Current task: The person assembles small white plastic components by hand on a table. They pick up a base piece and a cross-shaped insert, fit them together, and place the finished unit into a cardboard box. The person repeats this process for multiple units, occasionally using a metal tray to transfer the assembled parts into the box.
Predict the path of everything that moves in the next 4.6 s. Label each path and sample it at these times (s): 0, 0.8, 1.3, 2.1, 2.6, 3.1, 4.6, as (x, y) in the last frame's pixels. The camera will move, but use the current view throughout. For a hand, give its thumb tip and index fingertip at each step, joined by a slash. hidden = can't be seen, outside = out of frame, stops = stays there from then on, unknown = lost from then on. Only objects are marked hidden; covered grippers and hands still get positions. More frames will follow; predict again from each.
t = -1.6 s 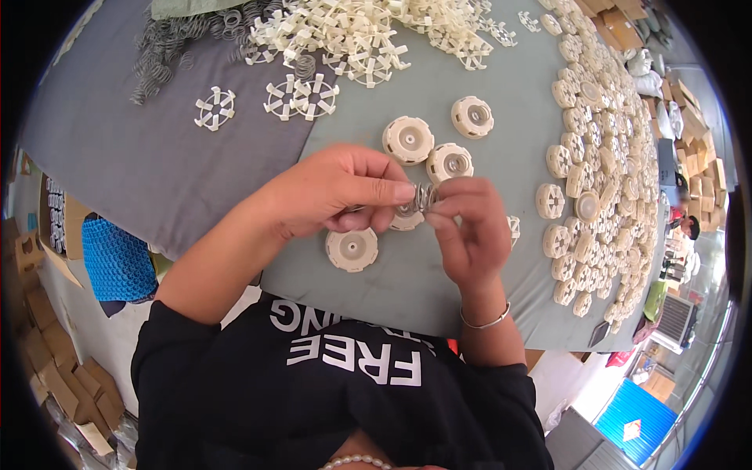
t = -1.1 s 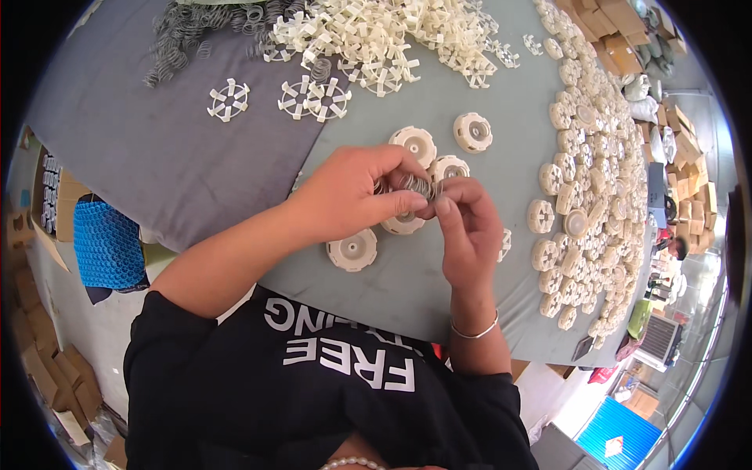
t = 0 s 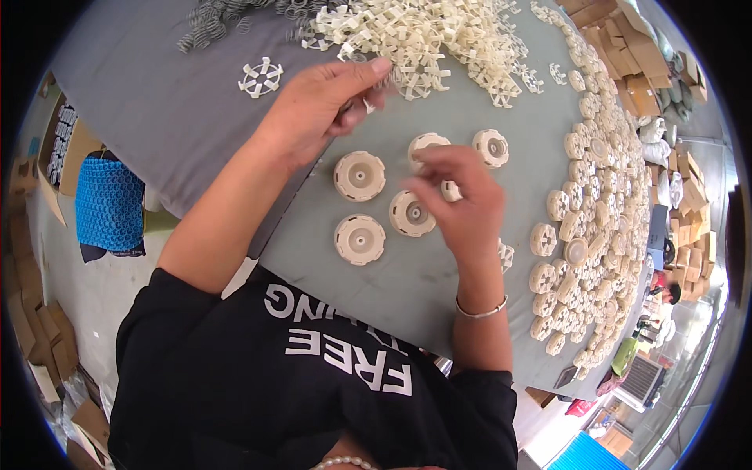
white spoked plastic insert: hidden hidden hidden hidden (499, 260) (514, 256) hidden
left hand: (382, 65)/(387, 92) (395, 83)/(399, 91) (396, 83)/(398, 93) (401, 93)/(406, 108) (350, 100)/(365, 90) (358, 267)/(360, 213) (407, 239)/(418, 188)
right hand: (403, 179)/(422, 155) (370, 182)/(379, 166) (371, 185)/(364, 166) (421, 195)/(424, 162) (478, 261)/(502, 233) (494, 277)/(523, 250) (480, 248)/(505, 225)

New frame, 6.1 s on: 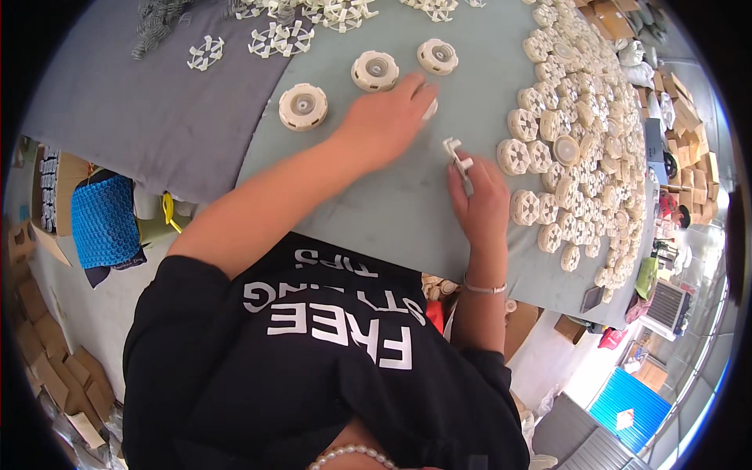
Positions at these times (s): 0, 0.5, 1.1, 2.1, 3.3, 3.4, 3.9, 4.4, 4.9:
round white plastic base: (423, 106) (379, 191) (374, 189) hidden hidden hidden hidden hidden hidden
round white plastic base: (375, 70) (375, 70) (375, 70) (375, 70) (352, 93) (360, 105) (379, 176) (376, 178) (482, 162)
round white plastic base: (303, 107) (303, 107) (303, 107) (301, 107) (318, 117) stops
white spoked plastic insert: (457, 159) (436, 206) (399, 197) hidden hidden hidden hidden hidden hidden
white spoked plastic insert: hidden hidden hidden hidden (421, 58) (428, 58) (451, 167) (374, 177) (481, 161)
left hand: (415, 136)/(430, 95) (372, 222)/(387, 166) (373, 204)/(380, 161) (309, 117)/(314, 98) (354, 121)/(361, 75) (360, 136)/(370, 86) (367, 209)/(390, 144) (357, 208)/(356, 155) (346, 197)/(346, 140)
right hand: (443, 181)/(455, 159) (432, 226)/(446, 187) (408, 219)/(409, 176) (440, 124)/(441, 99) (407, 63)/(424, 41) (415, 65)/(431, 44) (445, 181)/(466, 144) (389, 203)/(390, 156) (464, 164)/(476, 129)

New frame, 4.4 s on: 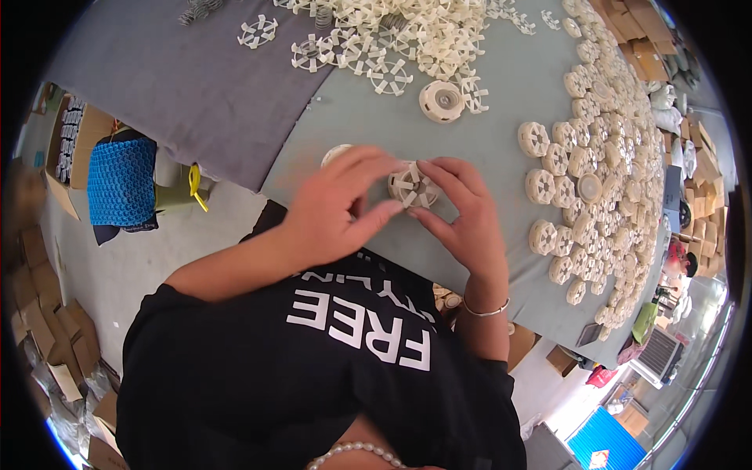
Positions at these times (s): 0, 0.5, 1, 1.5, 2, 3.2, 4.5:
round white plastic base: (412, 187) (512, 187) (517, 186) (517, 186) (517, 186) hidden hidden
round white plastic base: (341, 162) (341, 162) (364, 192) (368, 196) (367, 196) (350, 170) hidden
round white plastic base: (442, 101) (442, 101) (442, 101) (442, 101) (442, 101) (442, 101) (395, 170)
white spoked plastic insert: (412, 186) (512, 186) (516, 185) (516, 185) (516, 185) hidden hidden
white spoked plastic insert: hidden hidden (439, 183) (459, 177) (370, 196) hidden hidden
left hand: (389, 213)/(396, 161) (378, 199)/(388, 144) (360, 217)/(376, 167) (362, 214)/(380, 182) (360, 207)/(370, 168) (336, 176)/(359, 130) (376, 183)/(406, 144)
right hand: (418, 212)/(427, 167) (494, 186)/(511, 154) (450, 178)/(457, 163) (451, 192)/(474, 155) (379, 222)/(390, 180) (346, 203)/(358, 163) (461, 83)/(447, 103)

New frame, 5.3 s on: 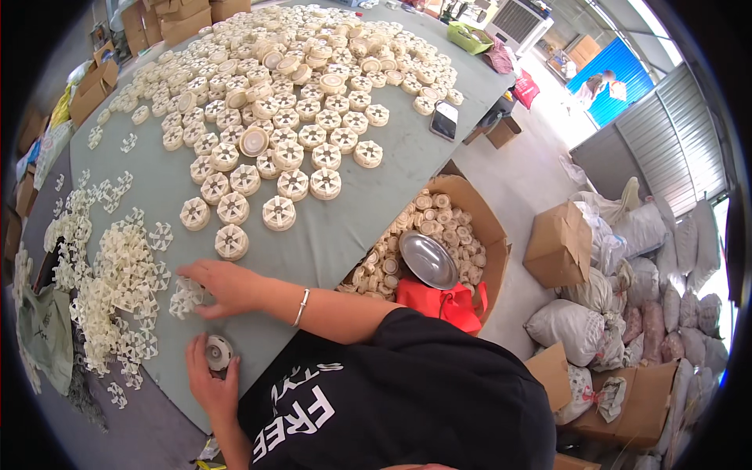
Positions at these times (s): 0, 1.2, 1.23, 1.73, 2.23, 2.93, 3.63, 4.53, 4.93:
round white plastic base: (216, 352) (227, 348) (228, 348) (226, 347) (232, 241) hidden hidden hidden hidden
white spoked plastic insert: (184, 301) (240, 316) (238, 325) (226, 346) (231, 241) hidden hidden hidden hidden
white spoked plastic insert: (190, 288) (184, 310) (184, 310) (184, 310) (184, 310) hidden hidden hidden hidden
bunch of assembled white plastic wheels: (261, 182) (261, 182) (261, 182) (261, 182) (261, 182) (261, 142) (266, 117) hidden hidden
left hand: (232, 364)/(204, 336) (248, 367)/(212, 336) (247, 366)/(212, 336) (229, 356)/(205, 329) (252, 317)/(218, 282) (258, 191)/(215, 139) (232, 161)/(203, 127) (332, 265)/(343, 227) (326, 274)/(336, 236)
right hand: (204, 312)/(185, 279) (256, 326)/(228, 299) (256, 334)/(225, 309) (247, 353)/(217, 335) (251, 239)/(230, 198) (288, 176)/(305, 121) (325, 150)/(333, 108) (404, 293)/(394, 298) (424, 277)/(409, 285)

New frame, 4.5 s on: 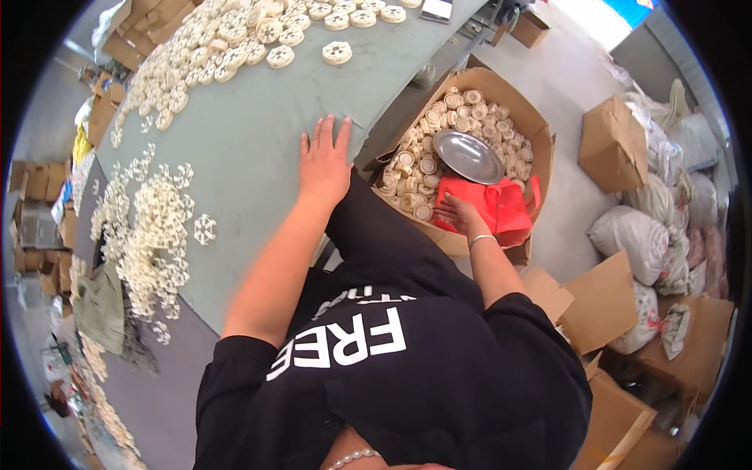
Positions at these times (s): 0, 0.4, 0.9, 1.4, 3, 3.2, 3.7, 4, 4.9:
round steel bowl: (468, 156) (467, 157) (481, 133) (477, 160) stops
red fabric bag: (488, 209) (488, 209) (488, 209) (488, 209) (488, 209) (488, 209) (478, 211) (484, 228) (552, 121)
left hand: (347, 161)/(347, 120) (341, 169)/(341, 128) (423, 204)/(424, 192) (419, 194)/(419, 188) (286, 155)/(287, 151) (287, 152)/(287, 148) (273, 158)/(272, 156) (275, 159)/(276, 157) (427, 196)/(427, 188)
right hand: (445, 191)/(439, 201) (469, 176)/(457, 189) (490, 162)/(504, 146) (486, 192)/(491, 192) (444, 282)/(444, 276) (440, 282)/(439, 274) (496, 216)/(510, 215) (503, 222)/(514, 225) (583, 109)/(577, 105)

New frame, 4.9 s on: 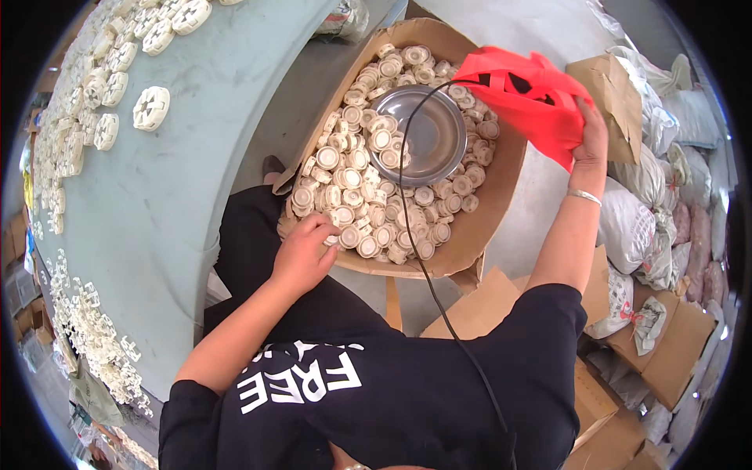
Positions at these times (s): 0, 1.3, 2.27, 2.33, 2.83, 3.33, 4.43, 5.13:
round steel bowl: (417, 135) (410, 140) (413, 139) (415, 145) (412, 153) (414, 132) stops
red fabric bag: (529, 101) (490, 107) stops
handful of white plastic bases: hidden hidden hidden hidden hidden hidden (374, 232) (415, 154)
left hand: (335, 247)/(335, 235) (333, 199)/(326, 196) (398, 115)/(383, 92) (400, 113)/(403, 93) (385, 126)/(398, 124) (327, 194)/(302, 203) (338, 202)/(309, 203) (411, 122)/(404, 135)
right hand: (580, 93)/(570, 83) (430, 179)/(425, 184) (439, 176)/(446, 151) (438, 178)/(445, 155) (434, 168)/(432, 142) (399, 244)/(401, 263) (421, 242)/(434, 261) (431, 165)/(411, 163)

